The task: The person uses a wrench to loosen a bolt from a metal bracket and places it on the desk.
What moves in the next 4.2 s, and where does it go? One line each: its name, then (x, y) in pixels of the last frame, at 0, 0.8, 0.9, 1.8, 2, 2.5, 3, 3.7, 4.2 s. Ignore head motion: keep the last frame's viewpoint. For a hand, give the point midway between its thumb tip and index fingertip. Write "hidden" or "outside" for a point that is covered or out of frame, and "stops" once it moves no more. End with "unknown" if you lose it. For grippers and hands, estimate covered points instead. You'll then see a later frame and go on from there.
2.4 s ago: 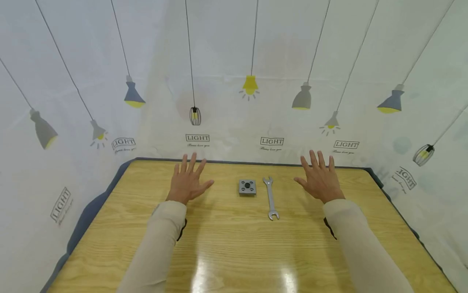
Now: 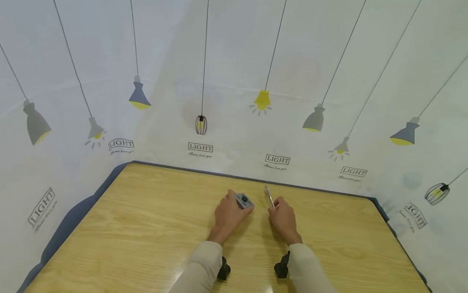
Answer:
square metal bracket: (244, 202) (234, 189) (234, 190) (239, 190) (240, 192) (238, 197) (231, 186) (236, 192) (240, 196)
silver open-end wrench: (273, 206) (266, 208) (264, 207) (261, 206) (265, 207) (268, 208) (257, 207) (258, 209) (266, 209)
black bolt: (245, 199) (236, 188) (237, 188) (241, 190) (243, 192) (243, 197) (233, 185) (239, 191) (242, 194)
left hand: (244, 198) (237, 187) (237, 187) (240, 191) (241, 192) (241, 196) (233, 186) (238, 190) (242, 194)
right hand: (270, 204) (255, 198) (253, 198) (250, 200) (252, 200) (253, 202) (247, 197) (247, 199) (252, 200)

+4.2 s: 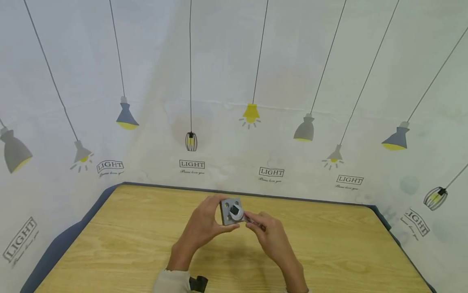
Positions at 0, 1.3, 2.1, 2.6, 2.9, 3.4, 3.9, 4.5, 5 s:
silver open-end wrench: (258, 225) (247, 228) (260, 229) (274, 235) (279, 243) (280, 249) (279, 247) (278, 248) (280, 268)
right hand: (245, 215) (239, 218) (244, 222) (261, 219) (270, 222) (275, 229) (275, 234) (270, 227) (252, 211)

